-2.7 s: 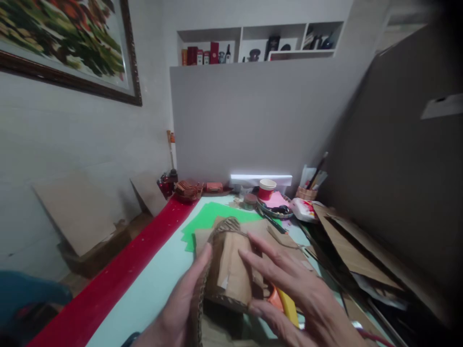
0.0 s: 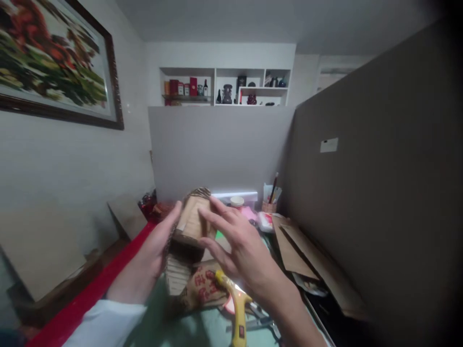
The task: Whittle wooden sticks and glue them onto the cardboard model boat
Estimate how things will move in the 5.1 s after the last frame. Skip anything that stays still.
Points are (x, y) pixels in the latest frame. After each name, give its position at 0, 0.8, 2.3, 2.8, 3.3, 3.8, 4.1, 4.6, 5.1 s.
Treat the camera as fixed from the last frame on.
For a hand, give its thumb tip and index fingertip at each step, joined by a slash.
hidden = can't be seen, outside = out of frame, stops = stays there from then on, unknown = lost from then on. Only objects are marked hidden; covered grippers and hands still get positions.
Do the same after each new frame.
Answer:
cardboard model boat: (190, 236) (199, 226) (192, 222) (191, 222) (193, 224) (195, 230) stops
left hand: (192, 203)/(213, 205) (197, 193)/(219, 201) (188, 192)/(210, 194) (186, 191)/(209, 194) (186, 192)/(206, 193) (190, 194)/(215, 200) (192, 195)/(216, 201) stops
right hand: (202, 239)/(199, 210) (216, 231)/(209, 203) (214, 234)/(200, 204) (212, 233)/(201, 206) (215, 233)/(202, 206) (217, 231)/(208, 201) stops

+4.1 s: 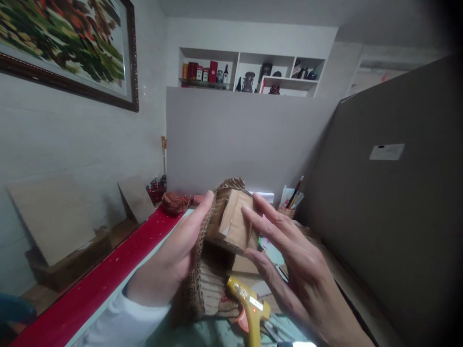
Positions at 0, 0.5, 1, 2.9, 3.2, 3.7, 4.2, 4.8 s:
cardboard model boat: (223, 241) (226, 238) (226, 239) (228, 234) (227, 234) (230, 236) (232, 239) (237, 243)
left hand: (219, 195)/(244, 204) (219, 194)/(241, 201) (220, 195)/(241, 204) (214, 196)/(234, 198) (214, 196)/(234, 200) (218, 198)/(243, 202) (218, 199)/(244, 200) (231, 206)/(248, 208)
right hand: (254, 248)/(247, 207) (253, 249)/(245, 210) (254, 249)/(247, 210) (246, 249)/(245, 205) (245, 248)/(244, 206) (245, 248)/(246, 207) (246, 252)/(250, 206) (248, 255)/(267, 197)

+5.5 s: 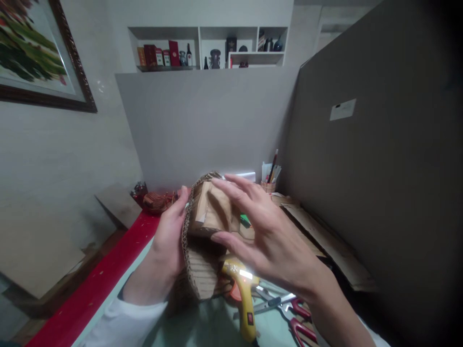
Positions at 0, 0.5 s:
right hand: (216, 235)/(216, 179) (197, 234)/(214, 179)

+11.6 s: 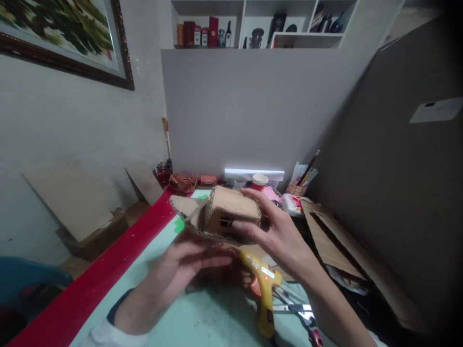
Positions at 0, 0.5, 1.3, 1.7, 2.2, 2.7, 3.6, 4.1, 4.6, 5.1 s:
cardboard model boat: (223, 216) (214, 217) (216, 218) (216, 218) (224, 218) (216, 253) (205, 262) (214, 267) (224, 275) (223, 275)
left hand: (211, 238)/(216, 213) (211, 240)/(200, 210) (196, 230)/(187, 202) (198, 236)/(185, 204) (150, 233)/(195, 202) (180, 209)/(209, 214) (197, 231)/(205, 209) (199, 238)/(200, 217) (220, 252)/(210, 221) (218, 251)/(211, 225)
right hand: (232, 221)/(237, 195) (223, 222)/(230, 197) (223, 223)/(233, 193) (223, 224)/(232, 193) (239, 226)/(243, 187) (234, 263)/(227, 213) (227, 251)/(235, 191) (241, 256)/(234, 237) (244, 252)/(238, 231) (240, 250)/(235, 233)

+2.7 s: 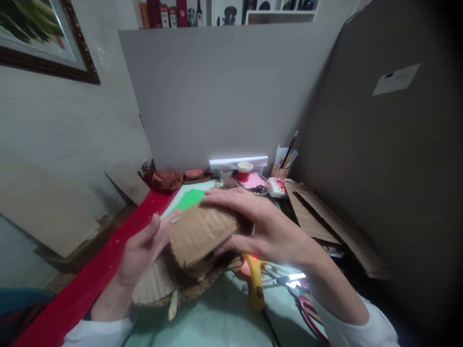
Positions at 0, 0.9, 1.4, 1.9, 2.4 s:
cardboard model boat: (197, 245) (189, 256) (198, 258) (208, 264) (207, 265)
left hand: (156, 207)/(189, 207) (177, 226)/(186, 203) (178, 232)/(181, 212) (200, 243)/(193, 214) (200, 242)/(194, 218)
right hand: (213, 251)/(203, 203) (207, 241)/(211, 180) (225, 243)/(217, 225) (228, 238)/(221, 219) (223, 238)/(219, 222)

